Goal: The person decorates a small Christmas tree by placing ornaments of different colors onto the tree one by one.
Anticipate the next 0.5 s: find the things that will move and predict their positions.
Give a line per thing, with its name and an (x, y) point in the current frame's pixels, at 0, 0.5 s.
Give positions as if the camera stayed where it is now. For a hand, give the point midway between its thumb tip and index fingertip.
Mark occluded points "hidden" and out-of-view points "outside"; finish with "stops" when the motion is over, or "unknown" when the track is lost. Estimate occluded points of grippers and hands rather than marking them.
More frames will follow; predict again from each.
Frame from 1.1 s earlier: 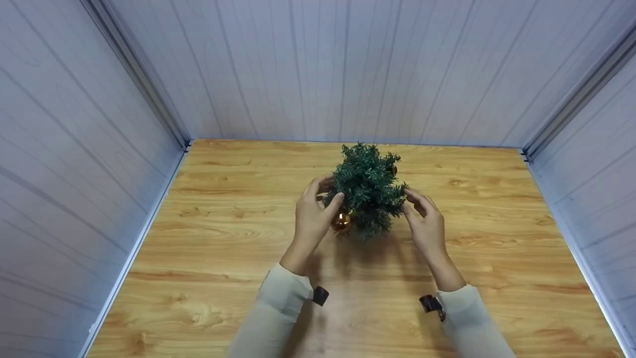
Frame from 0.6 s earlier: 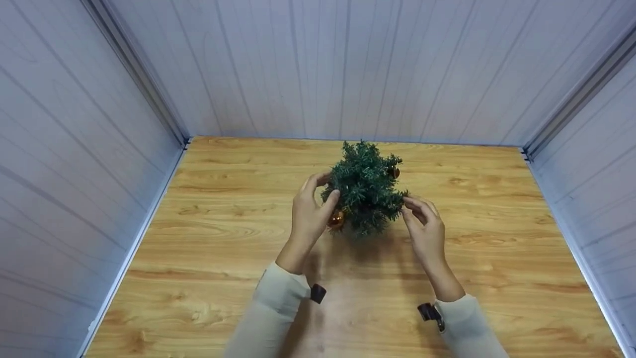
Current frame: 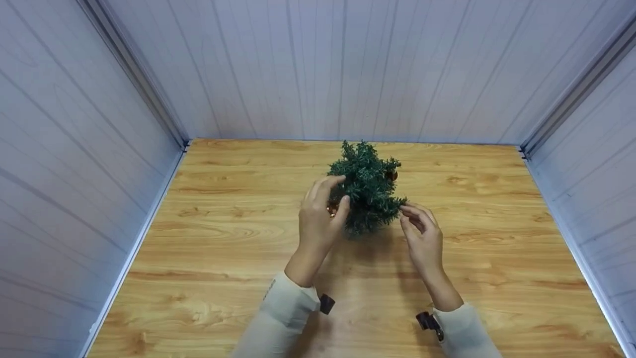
left hand: (342, 184) (356, 180)

